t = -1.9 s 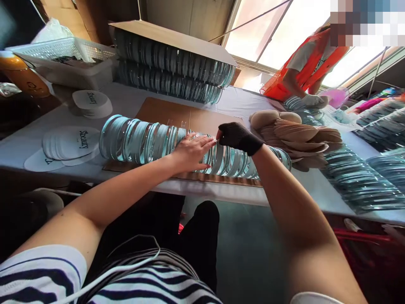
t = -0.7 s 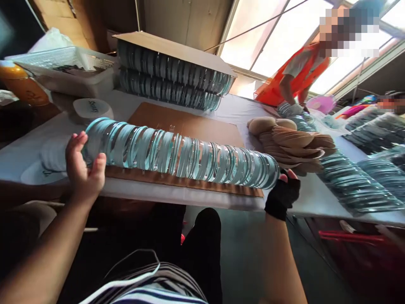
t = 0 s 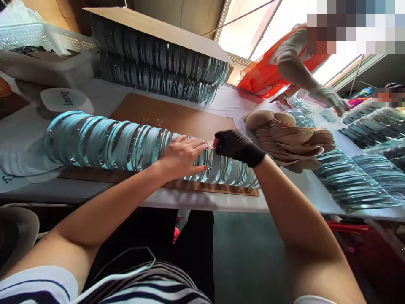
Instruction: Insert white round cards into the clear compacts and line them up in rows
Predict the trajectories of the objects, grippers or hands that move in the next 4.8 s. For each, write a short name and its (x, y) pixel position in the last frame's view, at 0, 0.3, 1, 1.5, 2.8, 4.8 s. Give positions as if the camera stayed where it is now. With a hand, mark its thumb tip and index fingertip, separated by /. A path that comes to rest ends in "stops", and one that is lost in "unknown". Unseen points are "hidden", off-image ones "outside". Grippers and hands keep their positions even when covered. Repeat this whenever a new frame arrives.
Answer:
row of clear teal compacts: (163, 154) (165, 150) (160, 152) (161, 151) (158, 148) (191, 155)
stack of white round cards: (24, 155) (24, 155) (24, 155) (24, 155) hidden (14, 157)
left hand: (206, 166)/(209, 147) (205, 166)/(208, 147) (226, 173)/(230, 149) (224, 172)/(228, 151) (242, 177)/(246, 153) (42, 159)/(33, 143)
right hand: (218, 150)/(214, 148) (206, 192)/(203, 189) (229, 144)/(225, 145) (231, 183)/(227, 182) (236, 195)/(231, 192) (182, 194)/(178, 188)

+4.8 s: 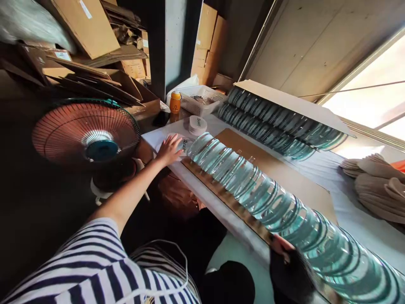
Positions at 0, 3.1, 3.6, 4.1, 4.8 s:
stack of white round cards: (180, 145) hidden hidden (248, 225) (248, 263)

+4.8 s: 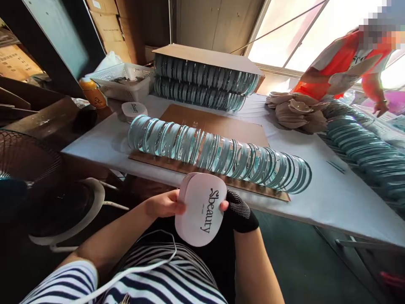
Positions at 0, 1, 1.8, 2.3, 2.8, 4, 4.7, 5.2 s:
stack of white round cards: (201, 209) (224, 179) (317, 146) (319, 148) (334, 149) (299, 137) (302, 135) (287, 142)
white round beauty card: (204, 209) (302, 193) (299, 188) hidden hidden hidden hidden hidden
white round beauty card: hidden (227, 179) (322, 145) (324, 147) (342, 150) (282, 182) hidden hidden
white round beauty card: hidden hidden hidden hidden hidden (304, 136) (307, 134) (353, 161)
left hand: (188, 202)/(207, 195) (220, 182)/(220, 176) (309, 146)/(310, 142) (310, 146)/(311, 143) (327, 153)/(326, 151) (293, 138)/(294, 133) (297, 139)/(296, 136) (285, 143)/(284, 140)
right hand: (218, 195)/(205, 185) (307, 205)/(304, 209) (311, 193)/(313, 193) (297, 186)/(291, 186) (365, 182)/(378, 172) (298, 183)/(296, 185) (327, 177)/(328, 169) (347, 182)/(353, 180)

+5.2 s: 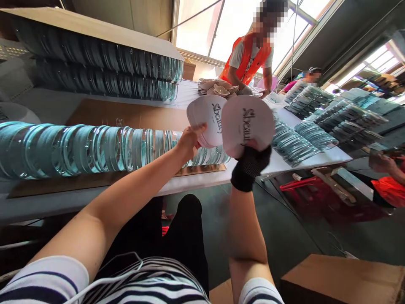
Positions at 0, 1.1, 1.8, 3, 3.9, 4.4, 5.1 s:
stack of white round cards: (208, 121) (201, 113) (197, 112) (176, 109) (175, 105) (161, 117) (146, 103)
white round beauty card: (247, 127) (199, 146) hidden hidden hidden hidden hidden
white round beauty card: (210, 120) (203, 111) (204, 112) (184, 160) hidden hidden hidden
white round beauty card: hidden hidden hidden (178, 108) (178, 105) (186, 114) (166, 154)
left hand: (206, 122)/(206, 120) (196, 114)/(196, 109) (196, 116)/(195, 115) (171, 110)/(172, 106) (172, 109)/(173, 109) (164, 117)/(168, 120) (141, 103)/(144, 99)
right hand: (247, 143)/(250, 140) (200, 147)/(200, 150) (216, 131)/(227, 115) (188, 155)/(191, 155) (192, 148)/(192, 141) (195, 132)/(199, 130) (172, 151)/(175, 153)

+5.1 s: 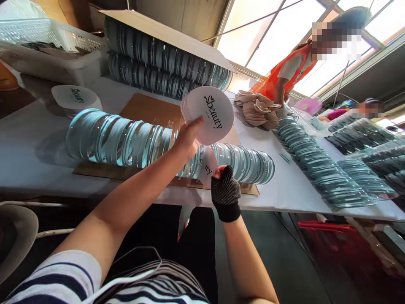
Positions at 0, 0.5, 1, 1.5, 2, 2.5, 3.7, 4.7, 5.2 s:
stack of white round cards: (208, 115) (207, 113) (209, 115) (198, 132) (186, 105) (186, 104) (175, 115) (159, 95) (159, 96)
white round beauty card: (210, 114) (209, 113) (212, 114) (205, 132) (201, 187) (187, 160) hidden hidden hidden
white round beauty card: hidden hidden hidden hidden (188, 105) (188, 103) (194, 117) (166, 144) hidden
left hand: (206, 115)/(205, 111) (204, 115)/(204, 111) (209, 120)/(207, 116) (203, 139)/(201, 138) (184, 104)/(184, 105) (181, 107)/(184, 102) (174, 119)/(175, 116) (153, 95)/(156, 88) (153, 97)/(157, 89)
right hand: (216, 167)/(216, 167) (205, 170)/(203, 170) (222, 161)/(225, 153) (203, 154)/(227, 132) (214, 196)/(216, 183) (194, 160)/(195, 164) (205, 145)/(211, 136) (166, 151)/(168, 154) (156, 162)/(157, 152)

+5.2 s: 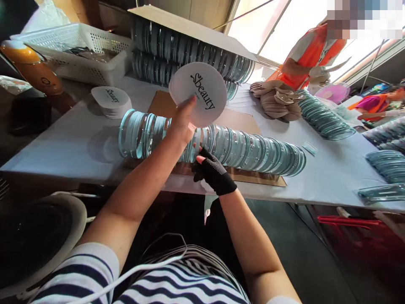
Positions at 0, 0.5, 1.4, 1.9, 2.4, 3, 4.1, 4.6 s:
stack of white round cards: (198, 94) (201, 96) (188, 95) (174, 88) (172, 89) (169, 90) (162, 89) (156, 87)
white round beauty card: (201, 93) (204, 96) (227, 98) (188, 146) (187, 139) hidden hidden hidden
white round beauty card: hidden hidden hidden (178, 88) (175, 89) (172, 90) (183, 94) (181, 167)
left hand: (194, 95)/(195, 87) (198, 98)/(199, 91) (188, 96)/(186, 91) (170, 88)/(166, 80) unknown
right hand: (196, 157)/(192, 148) (200, 149)/(198, 150) (241, 122)/(243, 118) (193, 152)/(193, 143) (190, 148)/(191, 149) (186, 160)/(181, 157) (198, 123)/(200, 114) (191, 175)/(189, 160)

